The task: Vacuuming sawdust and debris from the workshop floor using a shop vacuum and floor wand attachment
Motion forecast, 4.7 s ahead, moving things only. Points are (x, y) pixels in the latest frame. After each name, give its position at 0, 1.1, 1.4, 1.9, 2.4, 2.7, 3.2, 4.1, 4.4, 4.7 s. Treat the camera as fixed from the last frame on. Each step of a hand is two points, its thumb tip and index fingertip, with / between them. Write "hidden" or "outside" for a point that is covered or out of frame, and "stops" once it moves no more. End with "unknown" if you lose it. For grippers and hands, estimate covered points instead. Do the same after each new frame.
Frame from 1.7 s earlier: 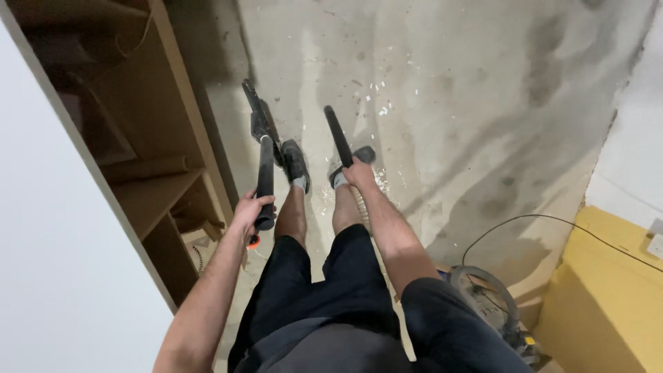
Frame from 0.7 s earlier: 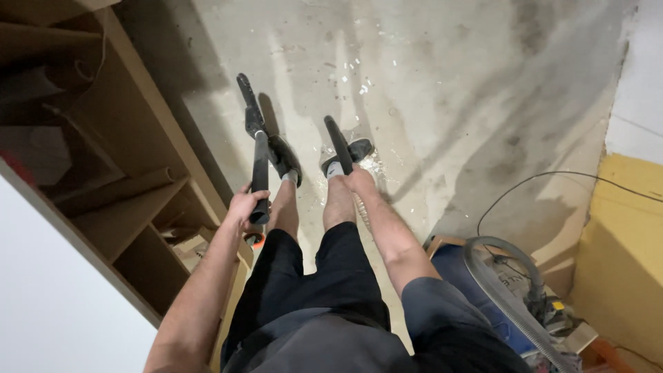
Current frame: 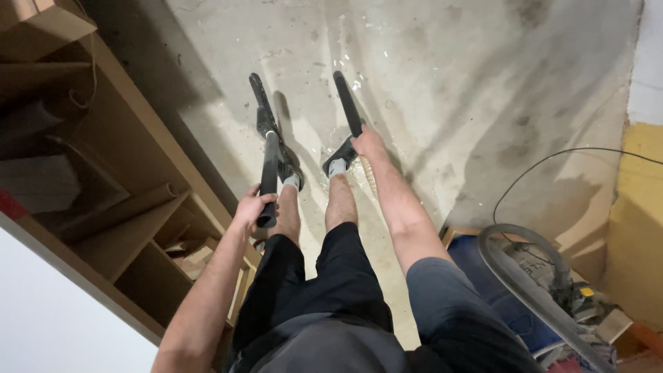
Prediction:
black floor brush attachment with tube: (270, 143) (278, 135) (280, 133) (280, 128) (280, 129) (280, 125) (292, 101) (319, 82) (366, 30) (350, 85)
black vacuum wand on ribbed hose: (348, 106) (354, 88) (353, 96) (349, 86) (343, 80) (350, 98) (357, 90) (377, 113) (400, 125) (400, 133)
left hand: (277, 197)/(259, 187) (285, 188)/(267, 179) (286, 184)/(267, 176) (287, 183)/(267, 174) (287, 183)/(268, 175) (288, 179)/(270, 172) (298, 144)/(287, 132) (334, 158)/(317, 144) (331, 124)/(324, 94) (295, 144)/(299, 125)
right hand: (348, 143)/(361, 130) (349, 130)/(362, 121) (355, 126)/(363, 122) (353, 129)/(358, 122) (349, 122)/(355, 112) (356, 131)/(362, 125) (364, 127)/(370, 120) (370, 160)/(386, 149) (384, 170)/(401, 163) (389, 180)/(403, 172)

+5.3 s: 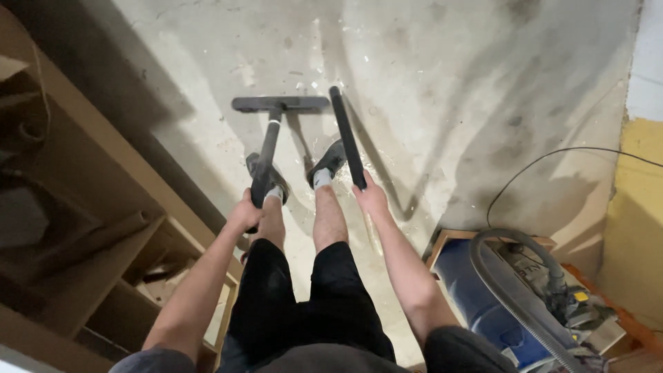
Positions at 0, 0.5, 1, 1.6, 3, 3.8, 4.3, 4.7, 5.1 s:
black floor brush attachment with tube: (273, 126) (250, 138) (240, 135) (195, 86) (217, 87) (243, 107) (238, 105) (238, 99) (246, 96)
black vacuum wand on ribbed hose: (348, 139) (326, 122) (343, 130) (400, 153) (354, 170) (328, 103) (324, 77) (301, 99) (324, 120)
left hand: (268, 214)/(250, 189) (267, 190)/(258, 185) (251, 194)/(246, 187) (199, 146)/(195, 146) (208, 145)/(203, 146) (241, 163)/(229, 154) (244, 164)/(228, 155) (245, 156)/(231, 146) (250, 157)/(238, 146)
right hand: (351, 187)/(363, 172) (328, 167)/(342, 149) (352, 188)/(367, 169) (377, 241)/(407, 216) (343, 234)/(367, 213) (327, 138)/(339, 127) (331, 118)/(337, 113) (311, 136)/(317, 134) (328, 156)/(334, 157)

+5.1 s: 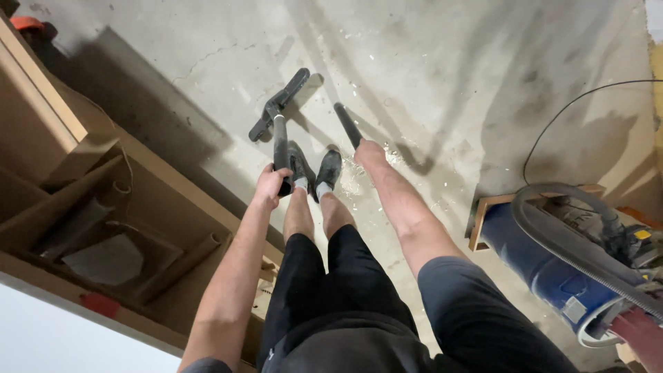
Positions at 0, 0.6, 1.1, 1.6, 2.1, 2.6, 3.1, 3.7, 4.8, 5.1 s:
black floor brush attachment with tube: (279, 122) (291, 124) (292, 126) (291, 120) (293, 122) (291, 125) (288, 127) (278, 122) (260, 59) (268, 63)
black vacuum wand on ribbed hose: (348, 126) (368, 112) (365, 105) (383, 80) (364, 95) (363, 111) (366, 104) (408, 126) (422, 99) (437, 95)
left hand: (293, 172)/(280, 166) (302, 174)/(286, 166) (303, 174)/(288, 167) (299, 172)/(282, 165) (301, 173)/(287, 165) (305, 176)/(291, 168) (300, 177)/(290, 170) (283, 165)/(277, 163) (271, 103)/(261, 101) (279, 100)/(268, 101)
right hand: (359, 157)/(363, 156) (373, 148)/(380, 146) (372, 141)/(380, 139) (389, 113)/(396, 111) (383, 115)/(387, 114) (379, 125)/(383, 127) (383, 130)/(387, 130) (411, 181)/(426, 161) (416, 168)/(435, 149) (416, 172)/(439, 152)

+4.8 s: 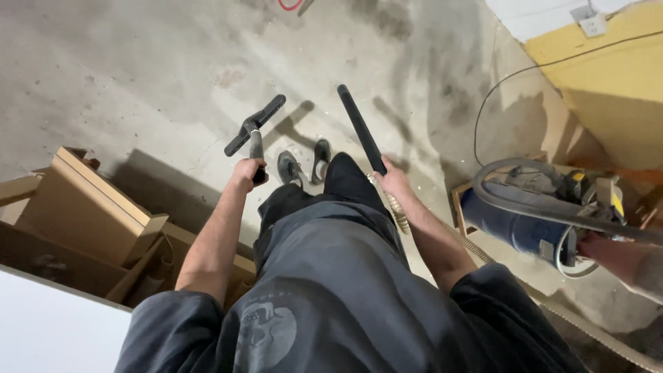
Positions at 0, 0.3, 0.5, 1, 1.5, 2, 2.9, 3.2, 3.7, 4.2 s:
black floor brush attachment with tube: (255, 137) (261, 138) (266, 140) (278, 157) (279, 169) (277, 162) (281, 166) stops
black vacuum wand on ribbed hose: (362, 130) (368, 125) (364, 135) (348, 160) (337, 147) (331, 142) (338, 118) (336, 113) (342, 139) (342, 162)
left hand: (269, 161)/(262, 163) (274, 157)/(266, 161) (277, 163)/(271, 165) (291, 195)/(280, 194) (294, 202)/(280, 204) (292, 199)/(277, 199) (297, 202)/(281, 202) (295, 199)/(288, 199) (297, 203)/(282, 203) (297, 204)/(283, 202)
right hand: (373, 172)/(382, 157) (372, 173)/(384, 158) (373, 174)/(382, 158) (358, 178)/(361, 171) (349, 167)/(353, 165) (346, 161)/(349, 160) (351, 134)/(355, 134) (354, 116)/(353, 116) (360, 146)/(363, 149) (359, 175)/(361, 178)

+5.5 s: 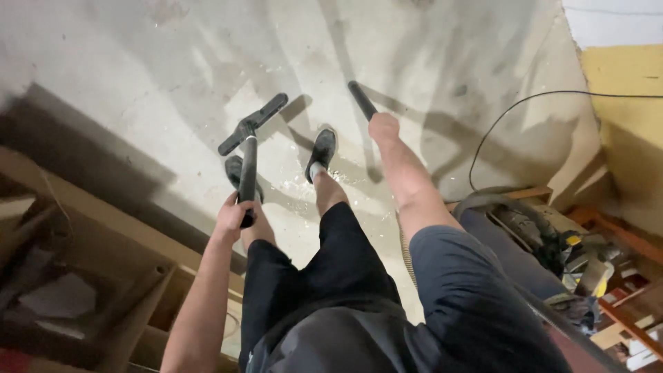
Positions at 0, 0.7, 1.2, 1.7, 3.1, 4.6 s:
black floor brush attachment with tube: (250, 142) (238, 209) (217, 240) (242, 230) (334, 108) outside
black vacuum wand on ribbed hose: (363, 102) (350, 164) (327, 187) (331, 192) (533, 97) outside
left hand: (254, 205)/(240, 196) (256, 250)/(246, 240) (245, 269)/(238, 260) (265, 273)/(255, 265) (335, 156)/(325, 156) outside
right hand: (375, 128)/(378, 129) (369, 197)/(375, 176) (346, 216)/(353, 195) (345, 206)/(351, 203) (512, 168)/(515, 149) outside

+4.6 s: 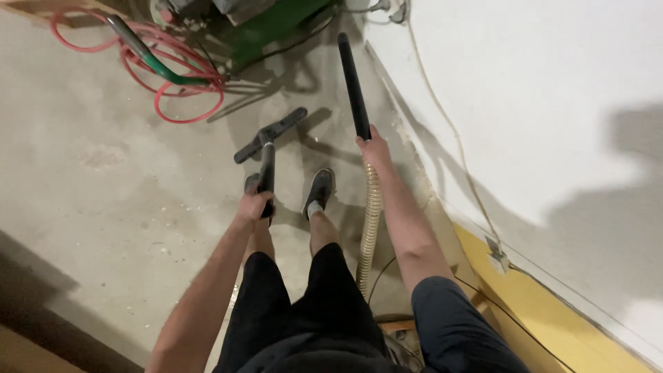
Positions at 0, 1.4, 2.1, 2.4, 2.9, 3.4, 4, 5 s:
black floor brush attachment with tube: (268, 150) (276, 117) (284, 112) (286, 108) (288, 112) (296, 125) (331, 160) (284, 152)
black vacuum wand on ribbed hose: (354, 88) (328, 89) (352, 79) (365, 75) (368, 93) (389, 129) (414, 182) (336, 186)
left hand: (283, 195)/(267, 185) (296, 167)/(279, 157) (291, 160)/(276, 150) (292, 161)/(277, 150) (292, 164)/(280, 152) (292, 171)/(280, 159) (306, 198)/(296, 184) (263, 192)/(249, 179)
right hand: (353, 140)/(369, 128) (331, 133)/(341, 120) (350, 97)/(361, 81) (365, 95)/(372, 74) (366, 124)/(378, 110) (380, 172)/(394, 161) (399, 218)/(412, 211) (336, 228)/(344, 214)

